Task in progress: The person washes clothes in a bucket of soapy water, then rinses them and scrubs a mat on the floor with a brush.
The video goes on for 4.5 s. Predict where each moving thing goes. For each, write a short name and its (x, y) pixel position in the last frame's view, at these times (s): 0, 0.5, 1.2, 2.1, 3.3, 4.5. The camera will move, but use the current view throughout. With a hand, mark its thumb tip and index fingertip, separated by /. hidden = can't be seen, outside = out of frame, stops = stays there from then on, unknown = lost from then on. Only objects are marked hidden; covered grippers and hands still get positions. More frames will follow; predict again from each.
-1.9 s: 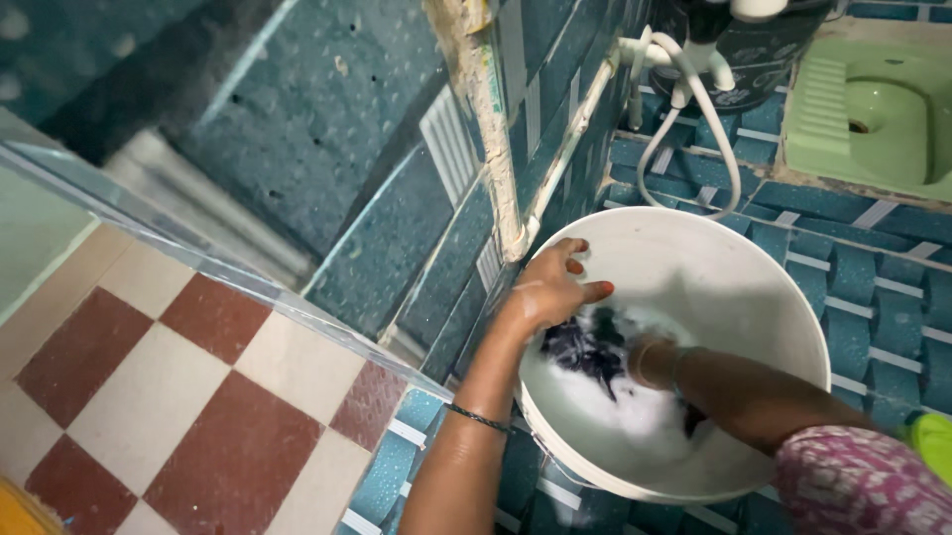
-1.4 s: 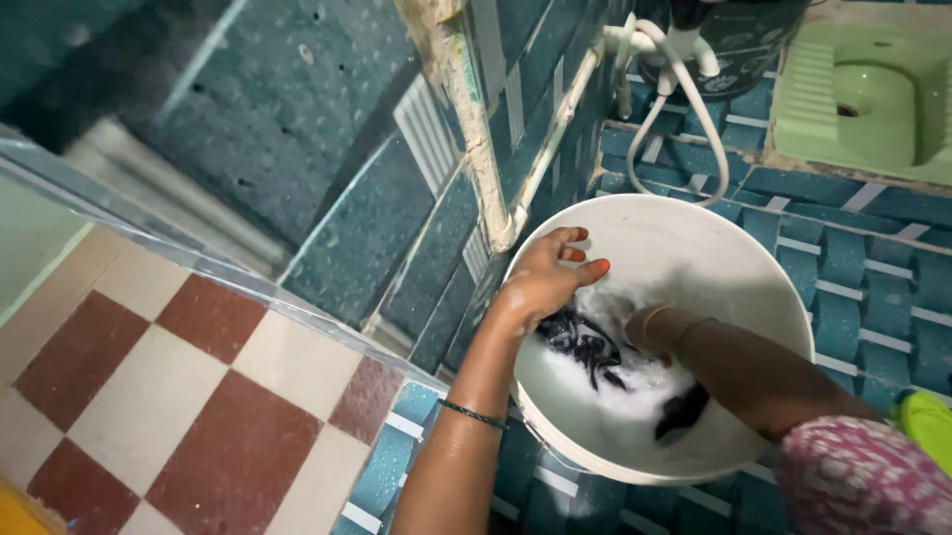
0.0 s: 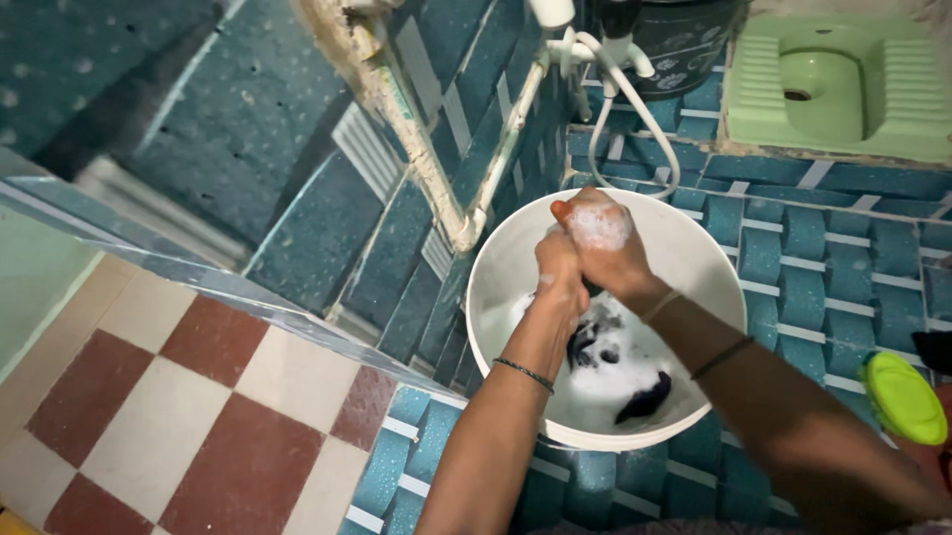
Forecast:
small dark green cloth: (592, 282) (709, 225) stops
navy blue garment: (598, 351) (598, 351) (611, 367) (581, 289) (566, 321) (612, 199)
left hand: (566, 218)/(588, 217) (568, 177)/(554, 177) (553, 219)/(542, 213) (539, 245)/(538, 234) (552, 265)/(520, 203) (584, 294)/(523, 204)
right hand: (556, 213)/(562, 222) (711, 137)/(709, 98) (566, 343)/(567, 338) (667, 259)/(672, 249) (542, 291)/(554, 282) (623, 206)/(607, 182)

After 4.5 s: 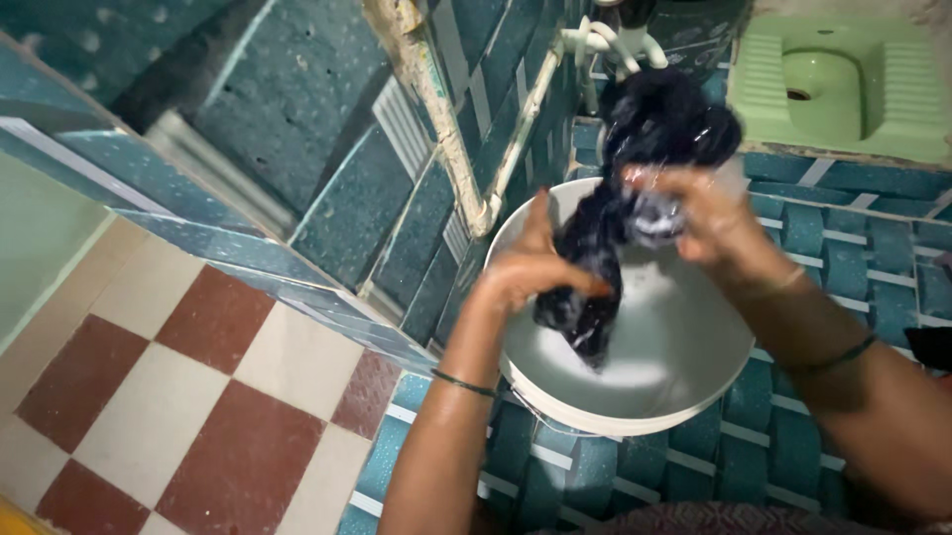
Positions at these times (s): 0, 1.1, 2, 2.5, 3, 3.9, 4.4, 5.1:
navy blue garment: (632, 186) (611, 196) (574, 223) (764, 136) (767, 216) stops
small black cloth: (933, 348) (933, 348) (933, 348) (933, 348) (933, 348) (933, 348) (926, 332) (832, 310)
left hand: (605, 283)/(541, 188) (589, 262)/(593, 215) (576, 240)/(581, 243) (727, 162)/(699, 112) (824, 85)/(851, 61) (928, 226)/outside (791, 289)/(814, 250) (785, 309)/(803, 277)
right hand: (655, 190)/(637, 165) (656, 200)/(644, 194) (573, 266)/(592, 213) (818, 141)/(891, 129) (802, 256)/(764, 242) (808, 289)/(783, 298) (897, 344)/outside (828, 322)/(850, 299)

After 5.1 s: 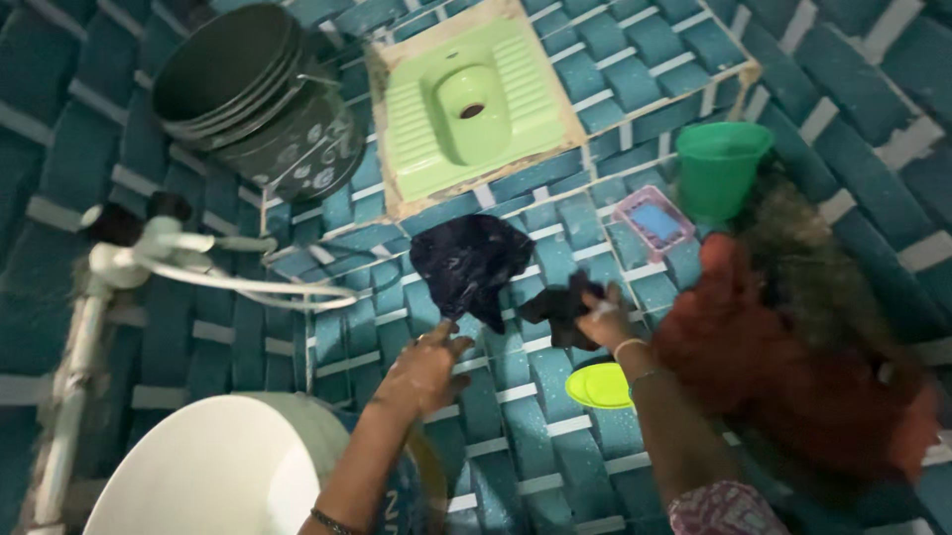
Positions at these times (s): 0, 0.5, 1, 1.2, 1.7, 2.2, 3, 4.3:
small black cloth: (565, 309) (481, 293) (193, 405) (203, 448) (320, 509) (313, 476) (291, 376) (489, 332)
left hand: (464, 382)/(469, 340) (301, 434)/(293, 391) (182, 403)/(178, 363) (175, 446)/(166, 410) (232, 503)/(215, 449) (230, 500)/(215, 452) (264, 331)/(303, 305) (471, 314)/(499, 308)
right hand: (579, 313)/(580, 286) (501, 268)/(496, 249) (230, 329)/(217, 342) (252, 400)/(238, 382) (370, 507)/(345, 493) (410, 492)/(390, 476) (337, 346)/(316, 321) (483, 298)/(485, 287)

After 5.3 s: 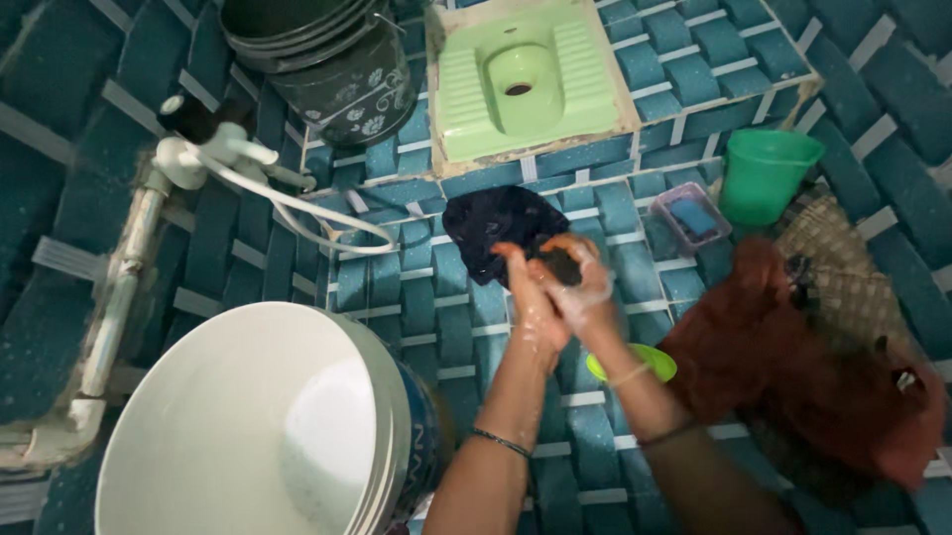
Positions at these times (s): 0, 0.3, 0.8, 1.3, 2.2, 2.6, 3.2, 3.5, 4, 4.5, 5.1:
small black cloth: (558, 266) (596, 235) (588, 241) (553, 289) (552, 321) (529, 327) (523, 333) (516, 323) (510, 321) (519, 314) (519, 305)
pink soap dish: (690, 217) (690, 217) (690, 217) (690, 217) (662, 234) (586, 283) (585, 311) stops
blue soap bar: (692, 217) (692, 217) (692, 217) (692, 217) (660, 243) (583, 290) (604, 308) (619, 287) (606, 310) (598, 313) (581, 320)
left hand: (514, 246)/(571, 240) (538, 223)/(603, 242) (526, 231)/(558, 241) (544, 277)/(549, 273) (540, 315)/(535, 308) (516, 323)/(513, 317) (490, 318)/(502, 314) (481, 301)/(494, 299) (475, 304)/(493, 299) (482, 300)/(493, 295) (475, 283)/(495, 277)
right hand: (541, 260)/(553, 242) (591, 219)/(596, 224) (579, 218)/(572, 201) (577, 283)/(562, 242) (637, 295)/(639, 284) (586, 310)/(590, 279) (611, 310)/(607, 291) (625, 284)/(628, 264) (622, 273)/(614, 282) (529, 269)/(524, 264) (481, 318)/(469, 291)

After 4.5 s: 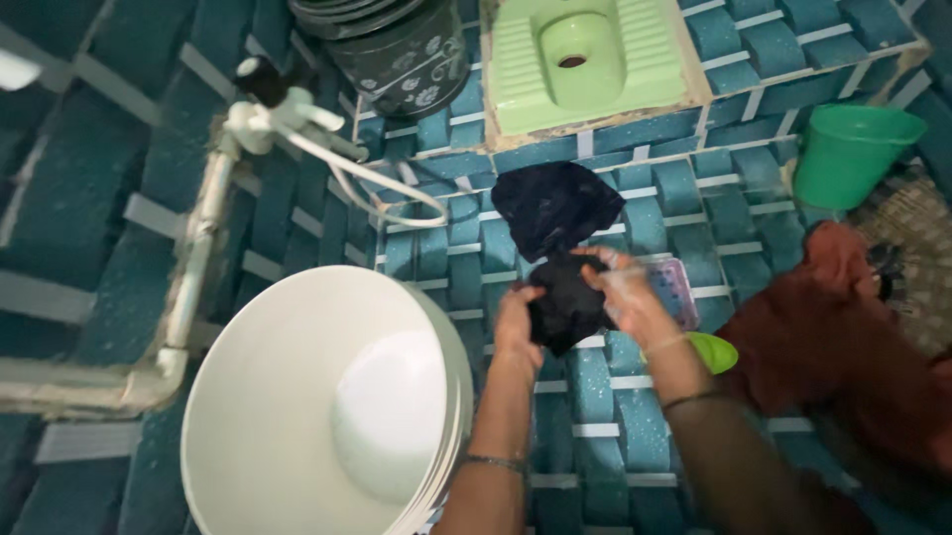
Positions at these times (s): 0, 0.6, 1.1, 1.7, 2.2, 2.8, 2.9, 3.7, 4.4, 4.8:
small black cloth: (567, 302) (572, 292) (565, 312) (534, 323) (493, 314) (541, 288) (547, 285) (533, 325) (548, 338) (565, 326)
pink soap dish: (668, 293) (668, 293) (668, 293) (668, 293) (668, 293) (668, 293) (668, 293) (668, 293) (650, 300) (659, 298)
blue soap bar: (647, 305) (644, 311) (644, 311) (644, 311) (644, 311) (644, 311) (644, 311) (637, 305) (660, 321) (668, 316)
left hand: (528, 286)/(539, 281) (525, 269)/(546, 263) (504, 297)/(519, 289) (491, 300)/(491, 289) (477, 308)/(460, 286) (504, 333)/(521, 328) (496, 329)/(517, 321) (501, 309)/(516, 302) (532, 312)/(540, 310) (536, 313)/(536, 299)
right hand: (581, 257)/(574, 252) (538, 304)/(522, 276) (505, 260)/(509, 253) (589, 334)/(585, 326) (566, 359)/(564, 339) (599, 264)/(603, 223) (589, 263)/(617, 216) (630, 318)/(643, 280) (677, 280)/(678, 275) (525, 302)/(527, 293)

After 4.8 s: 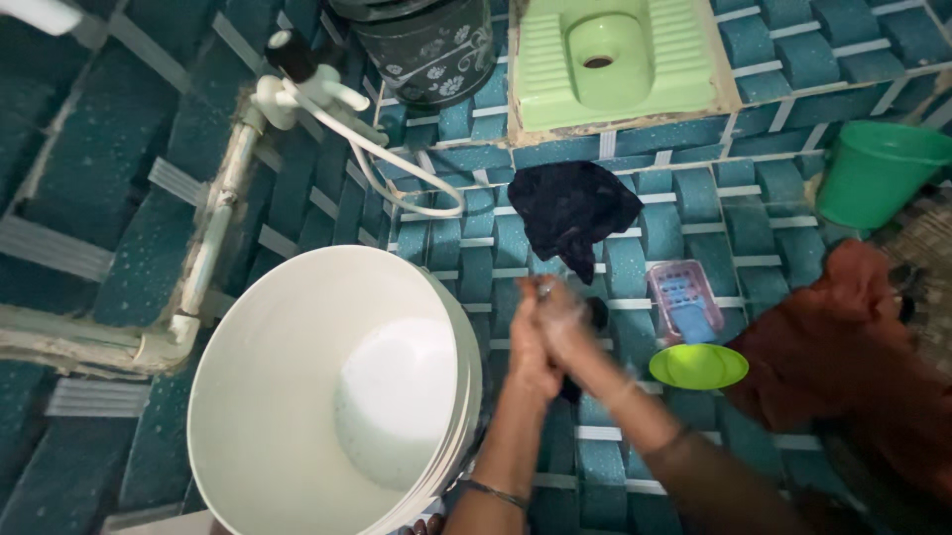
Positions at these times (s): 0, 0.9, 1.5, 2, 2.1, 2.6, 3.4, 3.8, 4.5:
navy blue garment: (573, 208) (573, 208) (564, 196) (513, 227) stops
small black cloth: (580, 320) (579, 345) (589, 361) (574, 361) (570, 313) (566, 314) (559, 314) (576, 311) (598, 320)
left hand: (551, 305)/(552, 291) (543, 318)/(557, 320) (577, 376)/(573, 367) (556, 322)/(551, 315) (552, 305)/(551, 300) (555, 304)/(565, 305) (523, 277)/(566, 300) (558, 291)/(587, 292) (510, 282)/(574, 287)
right hand: (541, 294)/(542, 285) (588, 266)/(603, 255) (550, 228)/(595, 211) (505, 299)/(502, 295) (515, 317)/(513, 310) (553, 302)/(548, 279) (581, 327)/(558, 303) (586, 300)/(584, 282) (573, 319)/(572, 293)

